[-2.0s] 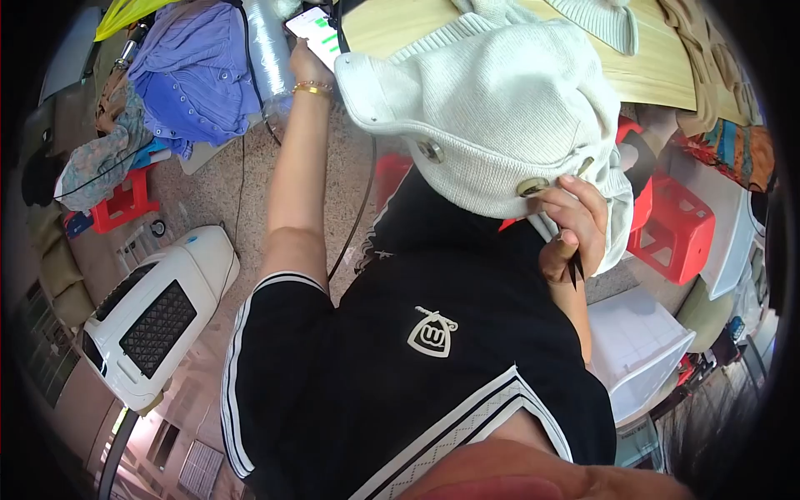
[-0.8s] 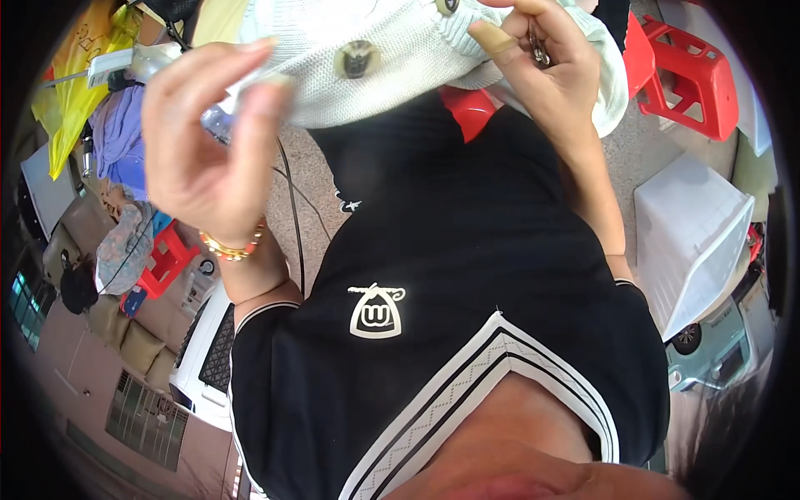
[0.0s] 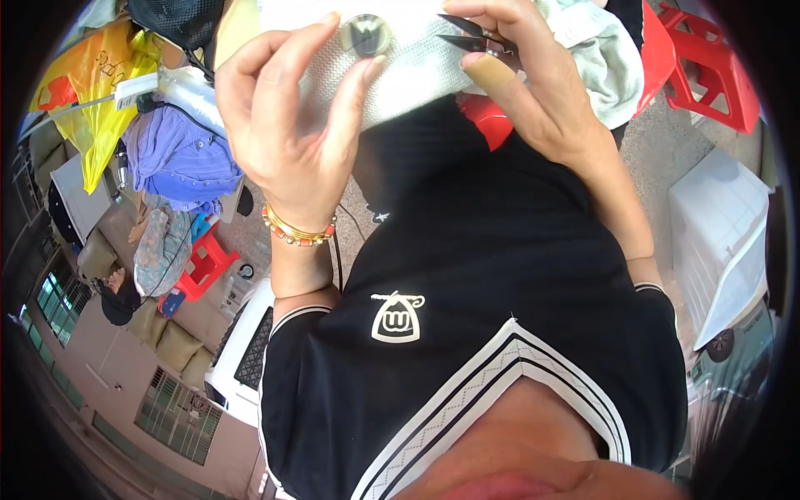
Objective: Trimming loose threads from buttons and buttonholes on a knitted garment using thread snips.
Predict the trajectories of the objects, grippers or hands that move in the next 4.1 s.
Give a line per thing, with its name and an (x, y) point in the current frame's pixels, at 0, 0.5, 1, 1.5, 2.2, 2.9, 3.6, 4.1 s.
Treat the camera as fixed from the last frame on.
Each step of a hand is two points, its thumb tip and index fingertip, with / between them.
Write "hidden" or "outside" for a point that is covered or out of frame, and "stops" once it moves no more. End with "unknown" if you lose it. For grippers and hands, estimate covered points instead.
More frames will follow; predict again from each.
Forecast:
white knitted cardigan: (406, 56) (396, 81) (386, 78) (394, 75) (387, 68) (403, 76) (398, 65) (386, 71)
black thread snips: (481, 39) (436, 57) (458, 55) (431, 38) (437, 27) (454, 38) (449, 18) (459, 33)
left hand: (365, 62)/(327, 26) (352, 71)/(341, 55) (321, 138)/(312, 109) (346, 63)/(328, 36) (327, 38)/(310, 30) (369, 42)/(351, 23) (356, 41)/outside (360, 41)/outside
right hand: (463, 68)/(458, 5) (424, 89)/(411, 22) (424, 89)/(418, 19) (413, 36)/(377, 4) (412, 35)/outside (434, 53)/(389, 4) (400, 33)/(383, 1) (416, 52)/outside

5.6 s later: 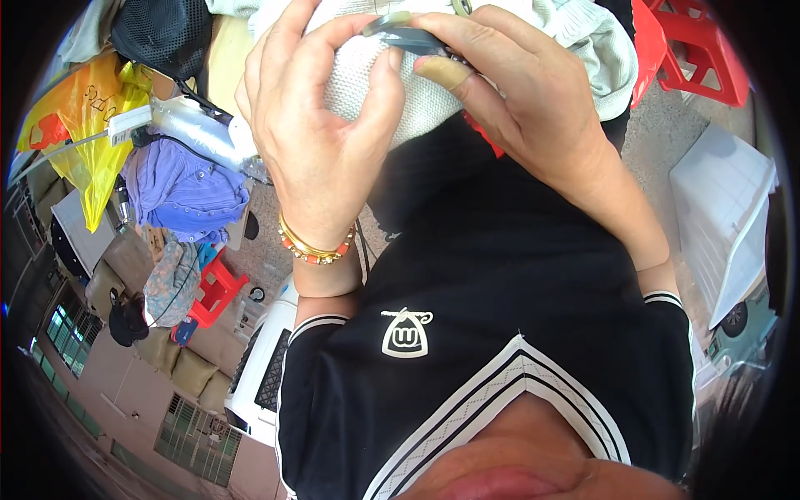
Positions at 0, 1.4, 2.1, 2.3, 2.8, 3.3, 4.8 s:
white knitted cardigan: (412, 87) (395, 36) (371, 65) (375, 64) (383, 55) (368, 66) (339, 77)
black thread snips: (428, 45) outside (416, 22) (424, 11) (426, 8) (406, 32) (470, 14)
left hand: (390, 51)/(371, 14) (282, 100)/(270, 61) (328, 60)/(318, 45) (332, 44)/(317, 39) (345, 33)/(332, 21) (322, 29)/(305, 22) (246, 139)/(255, 112)
right hand: (428, 63)/(433, 23) outside (403, 40)/outside (391, 29)/outside (387, 27)/outside (415, 59)/outside (445, 31)/(451, 10)

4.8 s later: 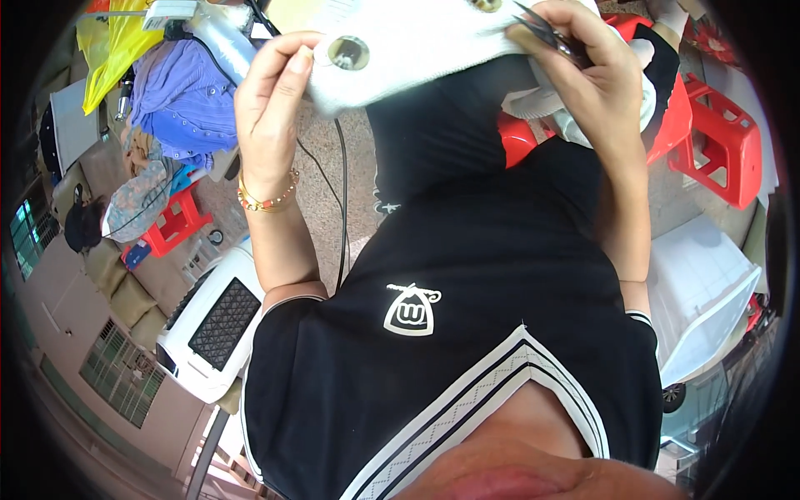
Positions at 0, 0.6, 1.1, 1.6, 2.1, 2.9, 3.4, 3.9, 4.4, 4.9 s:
white knitted cardigan: (419, 35) (469, 35) (440, 46) (459, 40) (448, 46) (445, 54) (416, 39) (486, 2) (471, 1) (443, 18)
black thread snips: (552, 35) (597, 58) (500, 31) (534, 43) (493, 50) (477, 29) (543, 36) (529, 44) (513, 53) (495, 64)
left hand: (300, 55)/(319, 35) (394, 41)/(394, 14) (410, 20)/(401, 8) (413, 9)/outside (395, 11)/outside (415, 28)/(412, 11) (321, 64)/(337, 36) (412, 58)/(420, 20) (390, 43)/(388, 23) (398, 57)/(396, 20)
right hand: (525, 39)/(538, 25) (567, 58)/(577, 15) (468, 37)/outside (493, 64)/outside (485, 82)/(498, 5) (479, 54)/outside (496, 52)/(504, 2) (621, 25)/(626, 9) (611, 38)/(617, 14) (456, 67)/(442, 16)

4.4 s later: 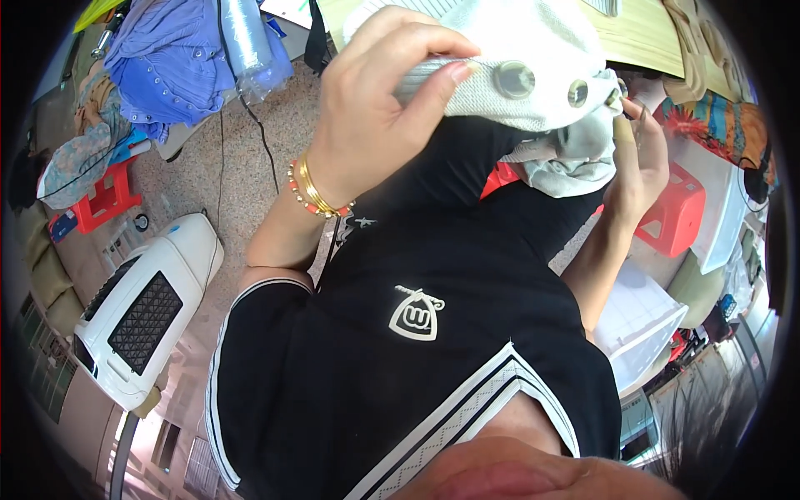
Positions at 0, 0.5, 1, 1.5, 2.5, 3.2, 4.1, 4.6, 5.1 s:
white knitted cardigan: (525, 56) (514, 68) (492, 89) (494, 87) (492, 85) (494, 88) (497, 88) (501, 90) (505, 89)
black thread snips: (552, 116) (540, 121) (539, 92) (555, 86) (538, 84) (538, 80) (542, 79) (550, 84) (559, 83)
left hand: (460, 69)/(468, 51) (458, 84)/(479, 52) (458, 56)/(467, 42) (455, 42)/(463, 29) (449, 32)/(457, 20) (448, 44)/(457, 32) (451, 50)/(460, 37) stops
right hand: (611, 116)/(623, 99) (500, 110)/(520, 68) (518, 95)/(529, 45) (524, 92)/(548, 46) (535, 111)/(556, 63) (546, 113)/(556, 70) (550, 109)/(560, 69) (549, 100)/(561, 61) (550, 96)/(579, 70)

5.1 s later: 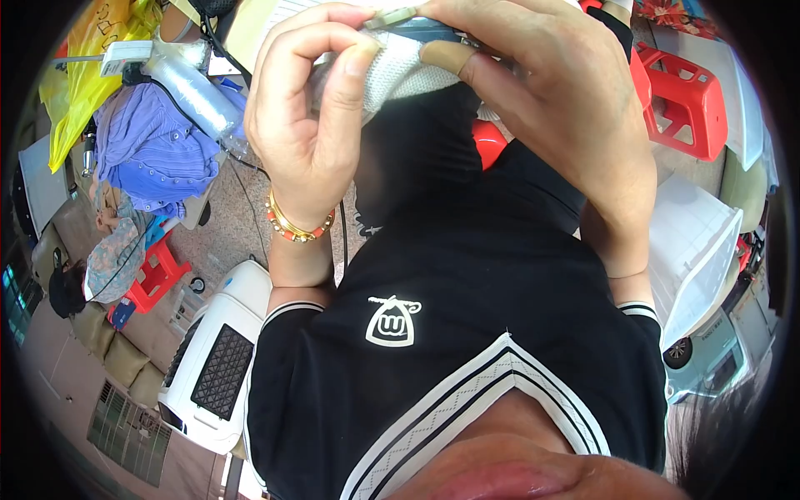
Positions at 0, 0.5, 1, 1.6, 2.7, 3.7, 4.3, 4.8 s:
white knitted cardigan: (400, 65) (408, 56) (381, 59) (458, 24) (406, 52) (406, 48) (421, 35) (426, 41)
black thread snips: (435, 30) (440, 16) (502, 33) (587, 29) (483, 50) (466, 37) (484, 10) (493, 10)
left hand: (343, 53)/(344, 36) (334, 60)/(337, 34) (312, 113)/(306, 89) (368, 60)/(369, 2) (368, 36)/(359, 22) outside outside outside
right hand: (442, 48)/(440, 1) (466, 56)/(460, 3) (484, 62)/(479, 21) (553, 34)/outside (458, 54)/outside (457, 49)/outside (487, 25)/outside (487, 22)/(497, 3)

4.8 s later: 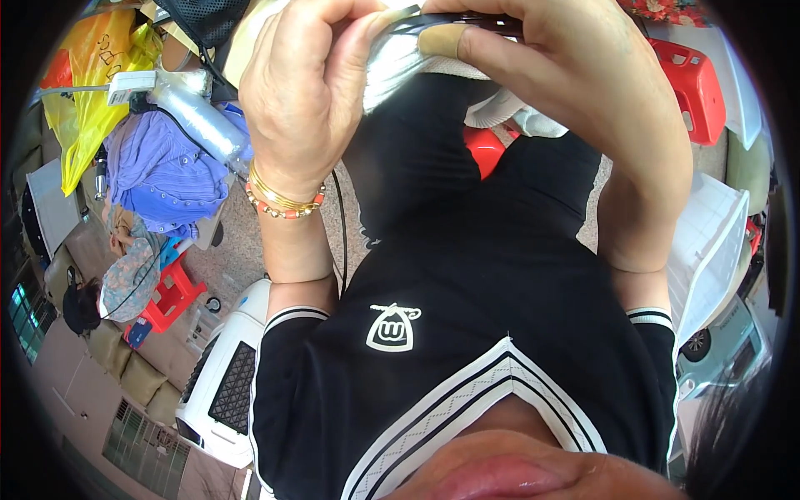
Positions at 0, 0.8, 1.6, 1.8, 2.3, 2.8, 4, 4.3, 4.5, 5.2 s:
white knitted cardigan: (398, 60) (448, 39) (347, 47) (338, 60) (426, 53) (459, 52) (442, 58) (445, 42) (451, 95) (388, 26)
black thread snips: (452, 22) (545, 45) (532, 19) (522, 8) (567, 85) (596, 89) (539, 82) (547, 98) (625, 71) hidden
left hand: (357, 21)/(347, 1) (355, 55)/(336, 5) (207, 157)/(196, 172) (218, 158)/(195, 195) (279, 120)/(277, 112) (370, 105)/(371, 87) (459, 75)/(492, 71) (454, 101)/(483, 92) (223, 270)/(240, 138) (54, 242)/(32, 177)
right hand: (446, 35)/(458, 15) (521, 64)/(520, 14) (508, 30)/outside (504, 10)/outside (549, 84)/(546, 53) (563, 75)/(569, 43) (530, 105)/(538, 41) (541, 104)/(551, 60) (589, 60)/(593, 37) (536, 70)/(535, 71)

